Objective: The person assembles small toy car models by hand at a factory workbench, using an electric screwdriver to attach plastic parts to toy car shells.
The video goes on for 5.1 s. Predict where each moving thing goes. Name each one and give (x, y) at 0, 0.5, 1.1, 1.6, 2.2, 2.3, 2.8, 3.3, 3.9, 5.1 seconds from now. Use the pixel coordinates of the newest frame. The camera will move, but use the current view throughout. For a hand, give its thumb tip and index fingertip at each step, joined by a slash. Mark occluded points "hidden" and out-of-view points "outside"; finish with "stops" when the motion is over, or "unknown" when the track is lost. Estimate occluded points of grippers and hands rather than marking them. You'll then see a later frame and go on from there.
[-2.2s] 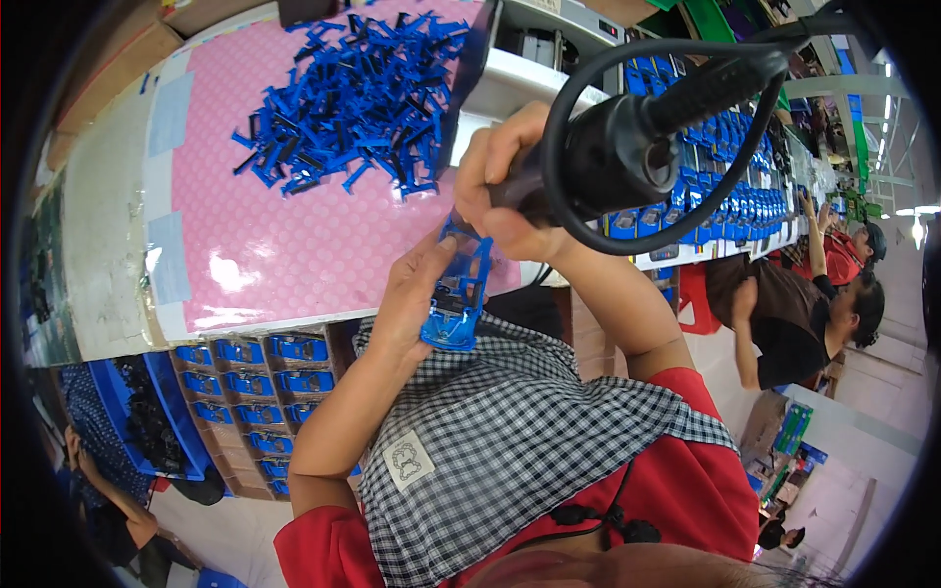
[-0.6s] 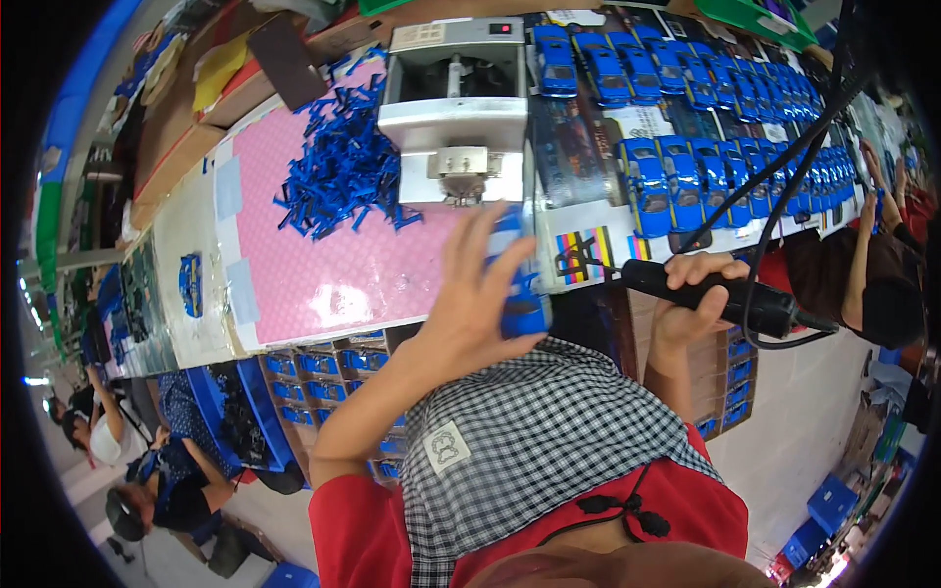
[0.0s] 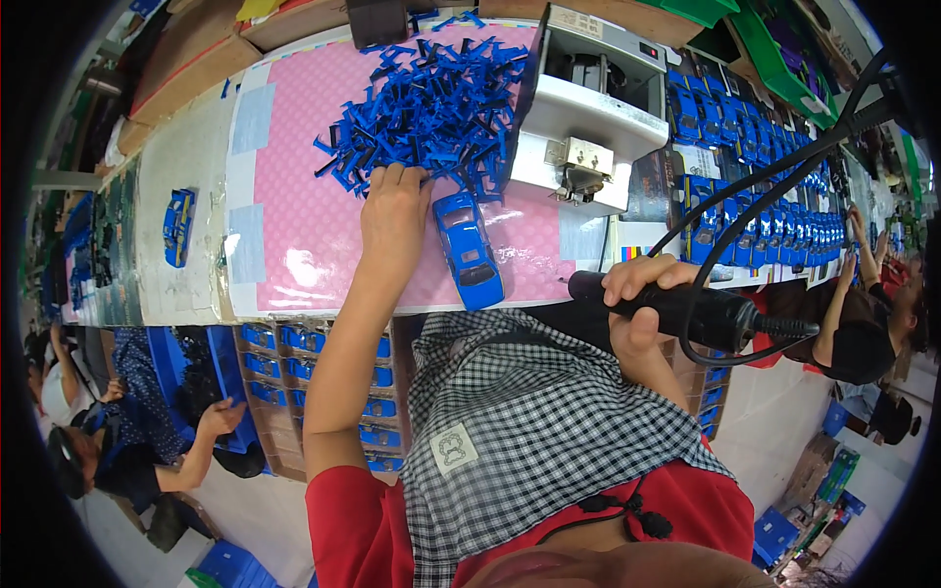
black electric screwdriver: (672, 307) (672, 303) (675, 312) (677, 314) (680, 314) (680, 313) (677, 315) (672, 320) (666, 318) (717, 219)
blue toy car shell: (468, 250) (468, 250) (468, 250) (468, 250) (468, 250) (468, 250) (468, 250) (468, 250) (468, 250) (487, 287)
small blue plastic spoiler: hidden (416, 193) (399, 204) (472, 208) (477, 206) (475, 207) (475, 206) (473, 211) (475, 210) hidden
left hand: (428, 187)/(423, 176) (404, 216)/(427, 191) (399, 214)/(406, 196) (460, 222)/(469, 204) (463, 210)/(467, 201) (460, 213)/(463, 204) (461, 214)/(465, 204) (462, 218)/(470, 204) (467, 222)/(477, 206) (482, 245)/(503, 233)
right hand: (647, 327)/(670, 278) (655, 313)/(675, 275) (640, 326)/(673, 290) (636, 325)/(675, 289) (645, 331)/(673, 290) (642, 331)/(672, 291) (627, 335)/(673, 289) (622, 342)/(673, 298) (624, 350)/(669, 297) (779, 252)/(777, 187)

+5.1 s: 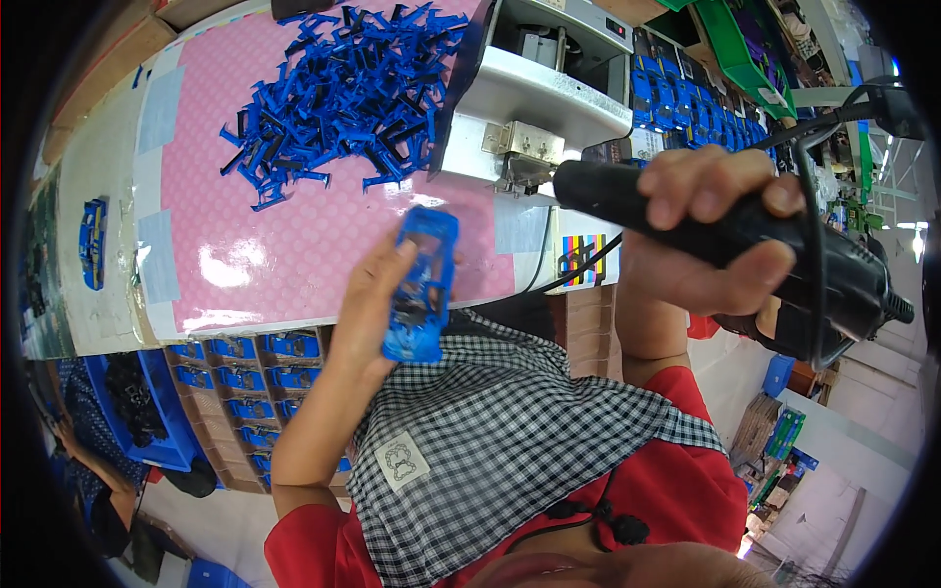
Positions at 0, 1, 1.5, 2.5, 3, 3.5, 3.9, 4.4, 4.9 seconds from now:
black electric screwdriver: (713, 223) (677, 206) (619, 249) (604, 245) (695, 202) (617, 226) (596, 206) (556, 212) (678, 265)
blue toy car shell: (419, 287) (451, 291) (449, 291) (454, 292) (454, 293) (452, 290) (453, 296) (438, 310) (121, 233)
left hand: (412, 240)/(434, 223) (444, 246)/(461, 230) (441, 247)/(463, 232) (445, 248)/(465, 234) (448, 248)/(467, 229) (444, 243)/(464, 223) (445, 248)/(464, 228) (434, 244)/(456, 239) (148, 235)/(116, 197)
right hand: (789, 272)/(782, 192) (644, 200)/(664, 136) (557, 268)/(596, 194) (556, 293)/(570, 210) (740, 239)/(722, 155) (552, 264)/(589, 160) (510, 227)/(557, 163) (456, 287)/(474, 202) (660, 250)/(682, 230)

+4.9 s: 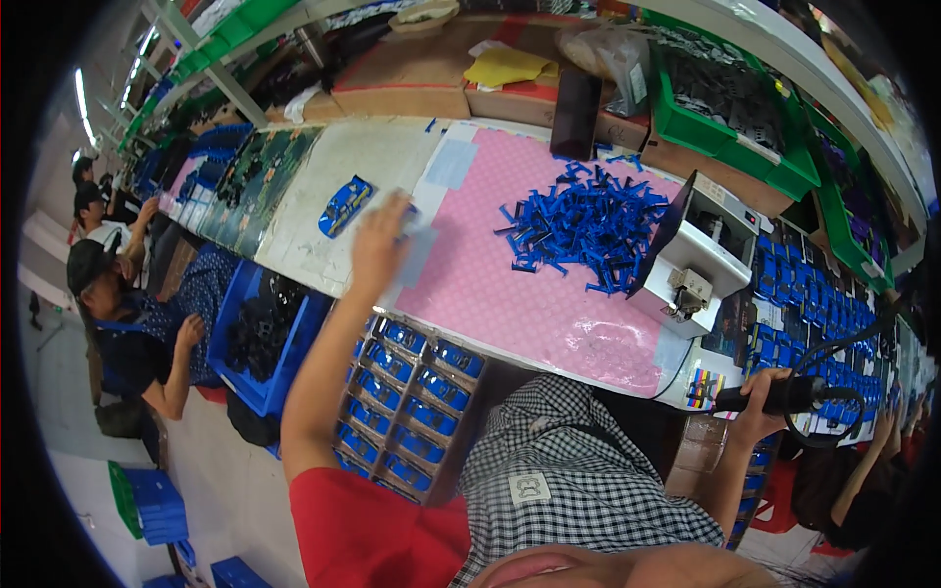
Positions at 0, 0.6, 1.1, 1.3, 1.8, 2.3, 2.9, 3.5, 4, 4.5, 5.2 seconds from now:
black electric screwdriver: (772, 395) (802, 493) (790, 565) (787, 546) (793, 504) (793, 483) (783, 486) (786, 476) (788, 435) (757, 404) (709, 366)
blue toy car shell: (404, 220) (350, 209) stops
blue toy car shell: hidden (794, 411) (794, 411) (794, 411) (794, 411) (794, 411) (794, 411) (794, 411) (737, 339) (627, 323) (615, 332)
left hand: (409, 240)/(407, 198) (647, 407)/(669, 359) (636, 407)/(663, 388) (613, 367)/(613, 349) (591, 317)/(601, 312) (647, 354)/(647, 361) (702, 388)/(708, 374) (733, 398)/(748, 381) (691, 376)/(733, 312) (606, 381)/(641, 320) (545, 288)/(545, 276)
right hand: (761, 382)/(778, 369) (815, 494)/(814, 474) (804, 563)/(807, 554) (799, 541)/(802, 535) (807, 501)/(806, 493) (806, 488)/(804, 472) (799, 485)/(792, 466) (791, 482)/(787, 458) (778, 438)/(786, 421) (781, 429)/(777, 397) (674, 388)/(708, 352)

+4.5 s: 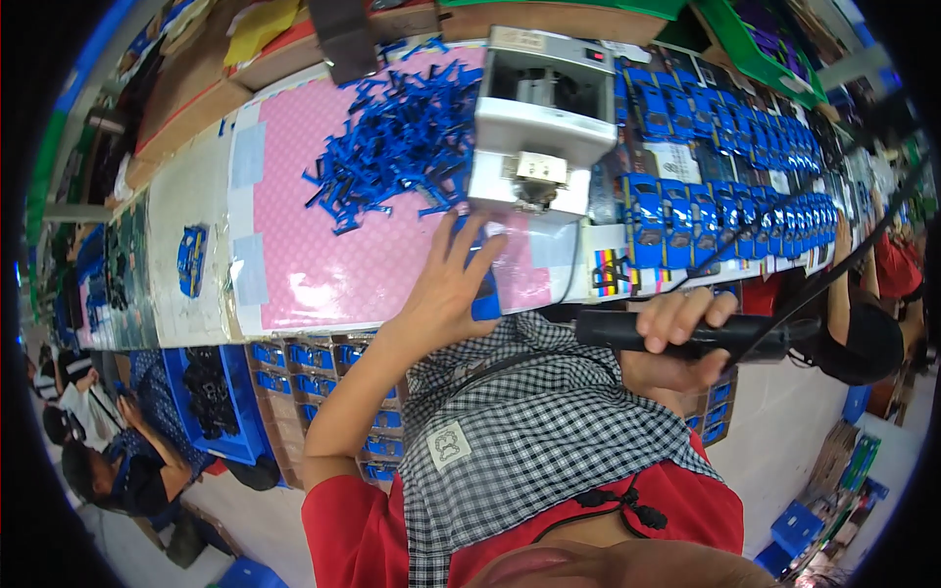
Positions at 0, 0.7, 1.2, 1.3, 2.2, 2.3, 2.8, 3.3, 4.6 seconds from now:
black electric screwdriver: (684, 334) (596, 307) (621, 292) (645, 274) (690, 185) (717, 157) (670, 263) (646, 152) (645, 227)
small blue plastic spoiler: hidden (381, 242) (409, 252) (406, 246) (474, 226) stops
left hand: (496, 319)/(507, 241) (387, 243)/(382, 229) (392, 267)/(405, 246) (395, 258)/(403, 239) (464, 238)/(467, 224) (464, 238)/(468, 223) (460, 239)/(463, 222) (458, 239)/(459, 225) (469, 240)/(474, 224)
right hand: (720, 374)/(714, 315) (553, 346)/(591, 286) (581, 330)/(616, 262) (613, 331)/(646, 248) (777, 191)/(742, 142) (799, 152)/(766, 119) (691, 375)/(728, 255) (599, 140)/(630, 120) (608, 224)/(634, 199)

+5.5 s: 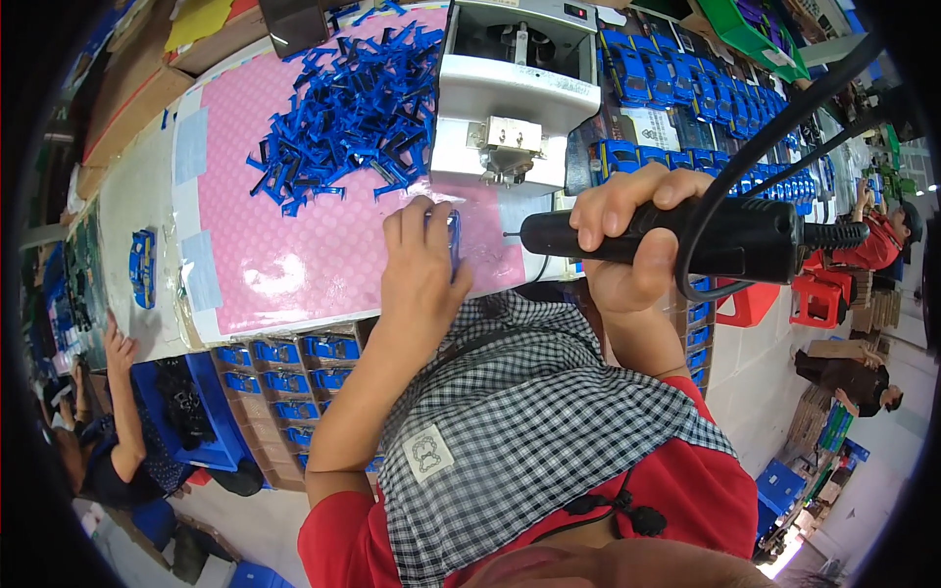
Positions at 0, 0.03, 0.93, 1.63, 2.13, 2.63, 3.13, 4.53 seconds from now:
black electric screwdriver: (665, 237) (662, 237) (579, 222) (531, 205) (680, 191) (661, 175) (613, 190) (672, 236)
blue toy car shell: (447, 247) (446, 248) (456, 297) (458, 305) (460, 292) (462, 293) (465, 292) (229, 262)
left hand: (467, 265)/(445, 207) (463, 265)/(443, 209) (459, 259)/(477, 238) (459, 269)/(480, 250) (460, 254)/(474, 233) (458, 252)/(472, 232) (464, 251)/(475, 227) (251, 263)/(219, 221)
right hand: (634, 236)/(659, 191) (641, 243)/(659, 191) (516, 237)/(554, 174) (439, 287)/(424, 230) (697, 250)/(693, 136) (618, 195)/(648, 106) (615, 209)/(604, 147) (743, 254)/(704, 198)

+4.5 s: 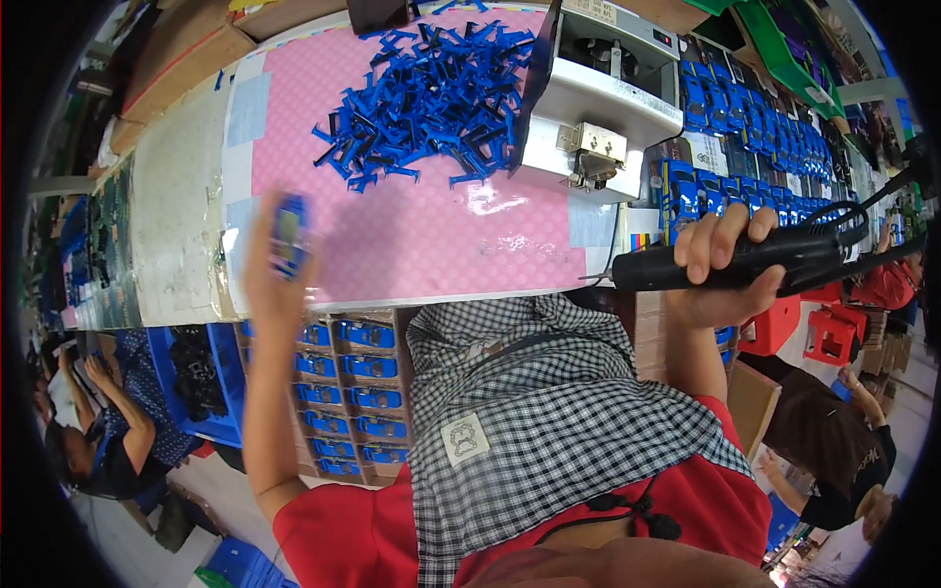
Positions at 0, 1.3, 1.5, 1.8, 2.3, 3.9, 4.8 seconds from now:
black electric screwdriver: (728, 262) (763, 335) (754, 342) (732, 310) (687, 283) (689, 282) (713, 282)
blue toy car shell: (290, 235) (198, 201) stops
blue toy car shell: (679, 201) (657, 201) (646, 217) (505, 241) (510, 245) (510, 245) (511, 236)
small blue plastic spoiler: hidden hidden hidden hidden (462, 190) (505, 192) hidden
left hand: (306, 239)/(278, 191) (644, 238)/(678, 169) (629, 265)/(680, 198) (506, 289)/(539, 214) (449, 197)/(458, 178) (496, 193)/(501, 184) (501, 260)/(512, 200)
right hand: (784, 284)/(756, 232) (772, 342)/(771, 316) (775, 360)/(771, 329) (749, 335)/(743, 289) (666, 299)/(683, 255) (651, 300)/(681, 256) (656, 317)/(700, 247)

